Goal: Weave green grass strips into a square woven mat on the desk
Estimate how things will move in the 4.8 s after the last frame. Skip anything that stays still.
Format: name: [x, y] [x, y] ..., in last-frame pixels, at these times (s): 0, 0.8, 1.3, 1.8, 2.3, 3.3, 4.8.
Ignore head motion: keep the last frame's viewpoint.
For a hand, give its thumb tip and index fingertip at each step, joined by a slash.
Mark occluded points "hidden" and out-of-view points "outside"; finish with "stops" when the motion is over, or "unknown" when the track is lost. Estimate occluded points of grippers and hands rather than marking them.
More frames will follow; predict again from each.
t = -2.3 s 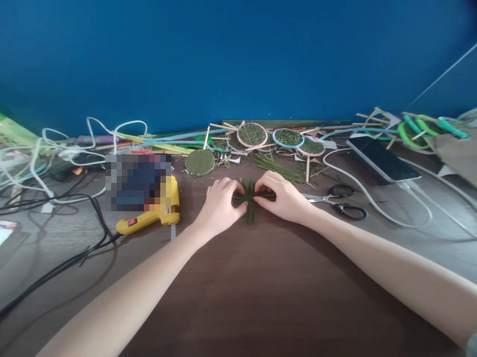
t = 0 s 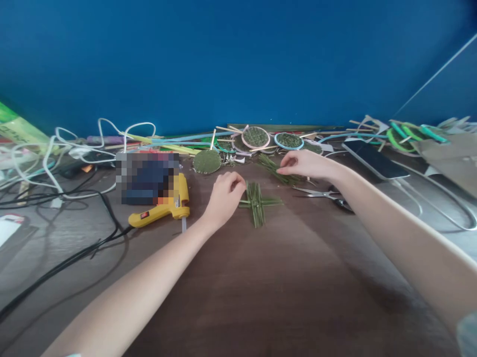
green grass strip: hidden hidden hidden hidden [285, 176] [283, 188] [254, 181]
left hand: [240, 185]/[243, 192] [234, 180]/[240, 191] [233, 180]/[241, 188] [233, 179]/[241, 187] [233, 179]/[241, 187] [233, 177]/[240, 182] [240, 178]/[242, 190]
right hand: [276, 173]/[282, 169] [282, 166]/[283, 170] [285, 162]/[285, 169] [280, 173]/[284, 173] [278, 172]/[283, 170] [275, 172]/[278, 172] [262, 182]/[264, 185]

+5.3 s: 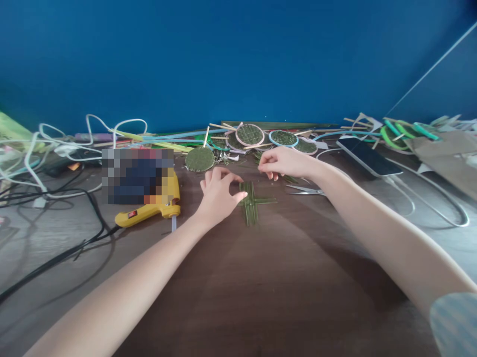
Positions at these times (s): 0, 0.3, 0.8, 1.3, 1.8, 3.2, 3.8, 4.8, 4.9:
green grass strip: [255, 173] [255, 173] [255, 178] [252, 186] stops
left hand: [244, 193]/[240, 184] [243, 193]/[241, 185] [242, 193]/[240, 182] [242, 194]/[241, 182] [246, 198]/[240, 182] [248, 198]/[240, 192] [249, 198]/[242, 194] [250, 193]/[247, 194] [251, 193]/[247, 194]
right hand: [260, 171]/[264, 173] [260, 171]/[263, 174] [259, 177]/[262, 179] [257, 187]/[263, 188] [257, 190]/[263, 190] [260, 193]/[265, 191] [259, 194]/[265, 191] [247, 179]/[246, 177] [245, 182]/[242, 179]

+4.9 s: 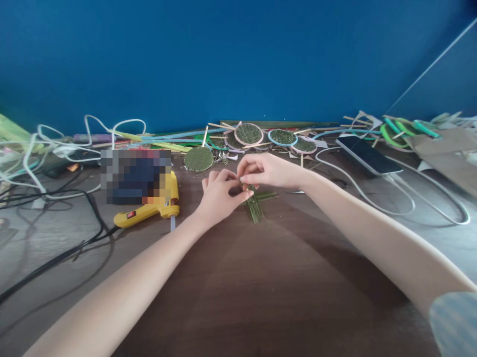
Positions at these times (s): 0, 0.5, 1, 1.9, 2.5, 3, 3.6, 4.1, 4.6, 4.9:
left hand: [250, 192]/[246, 194] [244, 189]/[244, 194] [243, 190]/[243, 195] [243, 191]/[242, 196] [244, 189]/[244, 195] [244, 189]/[243, 196] [241, 192]/[245, 195] stops
right hand: [243, 182]/[240, 179] [252, 180]/[251, 178] [254, 192]/[251, 184] [254, 191]/[251, 183] [253, 189]/[254, 186] [253, 195]/[254, 194] [250, 193]/[252, 190] [250, 189]/[250, 186] [249, 193]/[254, 191] [250, 189]/[260, 194]

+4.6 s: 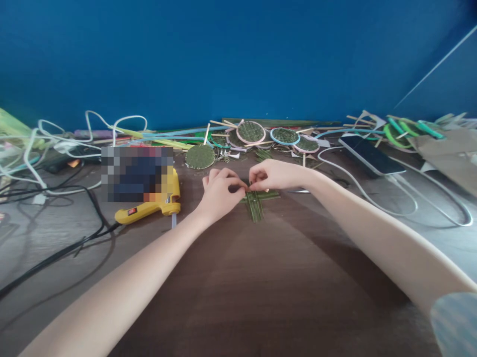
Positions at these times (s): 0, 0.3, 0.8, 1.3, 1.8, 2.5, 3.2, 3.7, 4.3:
left hand: [242, 189]/[248, 193] [242, 189]/[248, 193] [249, 196]/[247, 193] [249, 198]/[251, 192] [248, 194]/[250, 194] stops
right hand: [251, 191]/[256, 189] [252, 187]/[261, 192] [256, 187]/[256, 182] [259, 184]/[258, 180] [264, 188]/[271, 188] [250, 172]/[254, 183] [259, 193]/[256, 178] [256, 189]/[257, 182] [259, 193]/[260, 189]

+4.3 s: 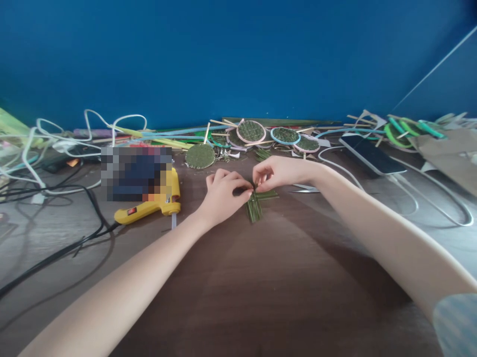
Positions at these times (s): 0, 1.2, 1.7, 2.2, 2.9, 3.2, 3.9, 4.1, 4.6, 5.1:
left hand: [249, 192]/[251, 193] [246, 194]/[251, 194] [252, 198]/[247, 190] [241, 191]/[241, 188] [243, 191]/[241, 190] [243, 191]/[240, 190] [233, 194]/[251, 196] [234, 193]/[248, 193] [244, 196]/[245, 197] [242, 195]/[241, 198]
right hand: [259, 192]/[260, 189] [254, 188]/[261, 184] [257, 183]/[261, 186] [256, 191]/[256, 186] [255, 192]/[257, 190] [255, 192]/[257, 190] [278, 180]/[267, 180] [272, 184]/[263, 187] [258, 191]/[258, 195] [257, 192]/[257, 197]

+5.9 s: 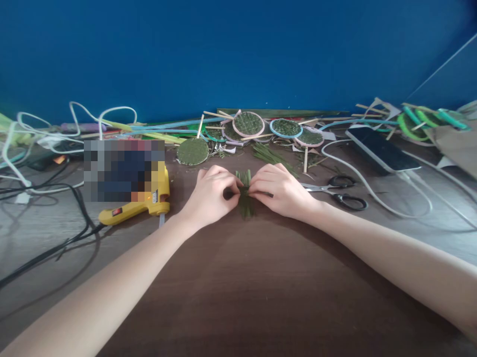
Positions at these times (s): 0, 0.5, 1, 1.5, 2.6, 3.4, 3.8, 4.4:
green grass strip: hidden hidden [270, 160] [273, 158] [246, 176] [254, 169] [254, 168] [250, 175]
left hand: [235, 195]/[234, 199] [231, 185]/[234, 188] [226, 182]/[233, 184] [224, 181]/[231, 182] [233, 178]/[234, 182] [244, 193]/[237, 172] [243, 193]/[235, 173] [242, 193]/[236, 176]
right hand: [251, 191]/[251, 198] [274, 171]/[261, 168] [277, 167]/[269, 161] [279, 160]/[276, 154] [257, 176]/[254, 178] [265, 167]/[263, 172] [265, 167]/[265, 172] [258, 173]/[258, 175]

